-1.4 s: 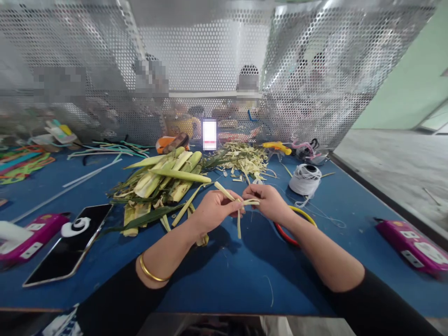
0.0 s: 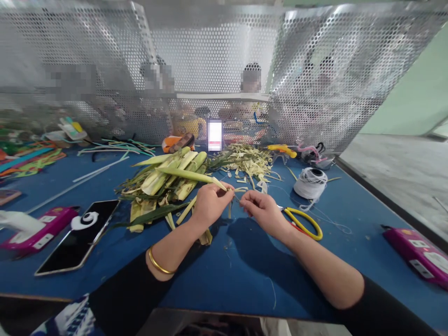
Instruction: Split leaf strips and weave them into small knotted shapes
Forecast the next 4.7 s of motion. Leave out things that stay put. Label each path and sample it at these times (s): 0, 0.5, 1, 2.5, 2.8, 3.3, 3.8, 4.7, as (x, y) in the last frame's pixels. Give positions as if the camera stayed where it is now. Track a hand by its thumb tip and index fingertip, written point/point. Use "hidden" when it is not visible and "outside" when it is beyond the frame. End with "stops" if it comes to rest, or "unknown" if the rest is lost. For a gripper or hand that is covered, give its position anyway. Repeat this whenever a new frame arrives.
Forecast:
knotted pale green leaf strips: (231, 192) (246, 218) (234, 193) (244, 214) (242, 216) (240, 216) (240, 217) (241, 225)
left hand: (231, 192)/(233, 195) (255, 225)/(248, 220) (236, 194)/(237, 195) (235, 216)/(238, 216) (239, 219)/(243, 215) (235, 213)/(236, 216) (233, 210)/(228, 217) (246, 203)/(238, 216)
right hand: (240, 202)/(244, 209) (246, 200)/(249, 206) (240, 201)/(244, 207) (248, 206)/(247, 212) (252, 210)/(250, 214) (247, 209)/(248, 214) (247, 213)/(246, 220) (244, 218)/(243, 225)

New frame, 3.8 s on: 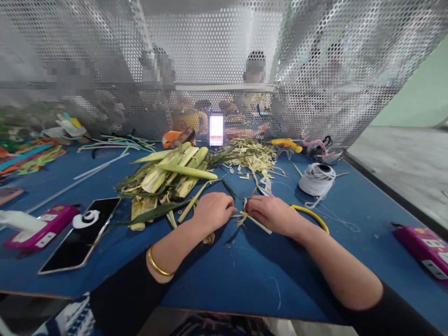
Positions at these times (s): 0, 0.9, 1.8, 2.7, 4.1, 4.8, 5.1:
knotted pale green leaf strips: (244, 215) (244, 223) (245, 225) (245, 222) (243, 219) (243, 216) (242, 212)
left hand: (236, 208)/(231, 214) (249, 201)/(241, 214) (249, 215)/(247, 219) (247, 215)/(245, 213) (242, 207)/(239, 210) (239, 205)/(238, 210) (230, 202)/(231, 208)
right hand: (250, 211)/(249, 217) (247, 216)/(246, 223) (251, 200)/(248, 198) (249, 219)/(251, 221) (249, 213)/(239, 211) (257, 210)/(254, 212) (264, 214)/(260, 218)

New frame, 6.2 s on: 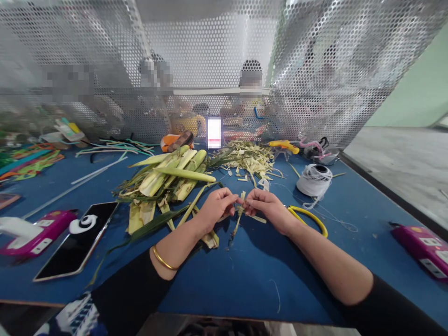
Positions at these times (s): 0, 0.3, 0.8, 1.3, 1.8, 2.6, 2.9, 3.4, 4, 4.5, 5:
knotted pale green leaf strips: (241, 209) (241, 211) (239, 211) (240, 214) stops
left hand: (239, 195)/(237, 204) (241, 196)/(236, 205) (239, 195)/(234, 205) (242, 197)/(240, 207) (247, 213)/(245, 214) (246, 206)/(244, 209) (246, 206)/(243, 208) (245, 207)/(243, 207) (244, 209)/(243, 207) (238, 207)/(242, 207) (236, 207)/(241, 206)
right hand: (244, 201)/(247, 206) (244, 203)/(248, 207) (245, 203)/(249, 206) (243, 207)/(246, 208) (242, 206)/(242, 207) (247, 207)/(247, 210) (244, 211)/(243, 211) (247, 210)/(251, 215) (249, 209)/(238, 200) stops

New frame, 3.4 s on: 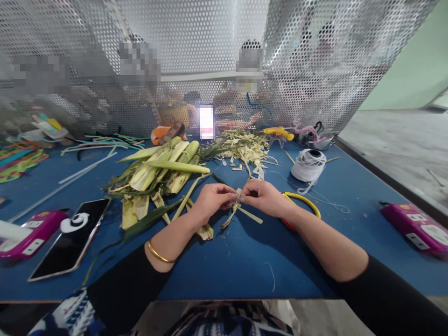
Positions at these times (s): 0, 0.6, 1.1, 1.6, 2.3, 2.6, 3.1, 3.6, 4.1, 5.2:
right hand: (241, 199)/(245, 203) (243, 198)/(233, 190) (243, 199)/(233, 190) (243, 197)/(235, 190) (240, 198)/(235, 193) (241, 198)/(237, 200) stops

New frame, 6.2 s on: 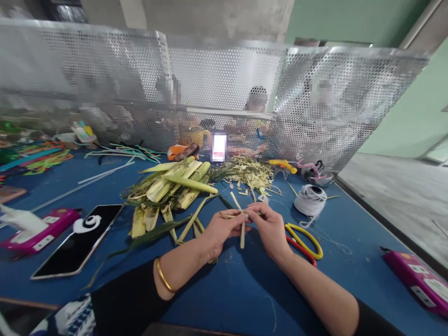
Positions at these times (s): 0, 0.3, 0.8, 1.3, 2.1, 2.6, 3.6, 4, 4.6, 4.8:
knotted pale green leaf strips: (244, 217) (241, 215) (234, 213) (226, 205) (223, 198) (225, 199) (227, 202) (222, 194) stops
red and yellow handled scissors: (290, 232) (290, 232) (290, 232) (281, 227) (269, 239) (254, 236) (268, 216) (264, 209) (258, 220) (259, 220)
left hand: (253, 216)/(250, 216) (246, 213)/(246, 215) (241, 212)/(239, 214) (234, 203)/(232, 206) (229, 197)/(227, 198) (233, 201)/(230, 201) (235, 200)/(232, 200) (230, 195)/(227, 192) stops
right hand: (248, 210)/(247, 214) (249, 208)/(250, 211) (253, 203)/(253, 209) (281, 219)/(280, 215) (266, 261)/(260, 232) (246, 249)/(248, 231) (264, 217)/(260, 215) (268, 213)/(255, 212) (253, 222)/(256, 238) (252, 222)/(252, 234)

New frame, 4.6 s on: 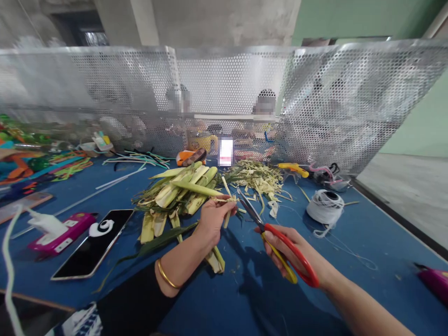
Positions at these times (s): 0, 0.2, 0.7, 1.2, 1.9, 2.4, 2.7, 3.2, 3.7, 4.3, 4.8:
knotted pale green leaf strips: (230, 200) (232, 201) (238, 205) (239, 208) (231, 200) (228, 193) (228, 192) (228, 192) (232, 195) stops
red and yellow handled scissors: (267, 230) (268, 229) (272, 226) (273, 229) (278, 237) (274, 240) (265, 233) stops
left hand: (238, 201)/(230, 198) (240, 202)/(232, 199) (241, 205)/(239, 202) (244, 208)/(242, 206) (232, 196)/(229, 196) (223, 192)/(221, 188) (223, 192)/(221, 189) (222, 194)/(220, 191) (227, 197)/(224, 195) stops
right hand: (261, 231)/(265, 248) (261, 231)/(261, 242) (265, 239)/(268, 240) (262, 238)/(272, 244) (278, 257)/(267, 234) (275, 262)/(259, 241) (257, 246)/(258, 226) (257, 244)/(258, 224) (259, 240)/(256, 225) (258, 242)/(259, 221) (262, 239)/(258, 221)

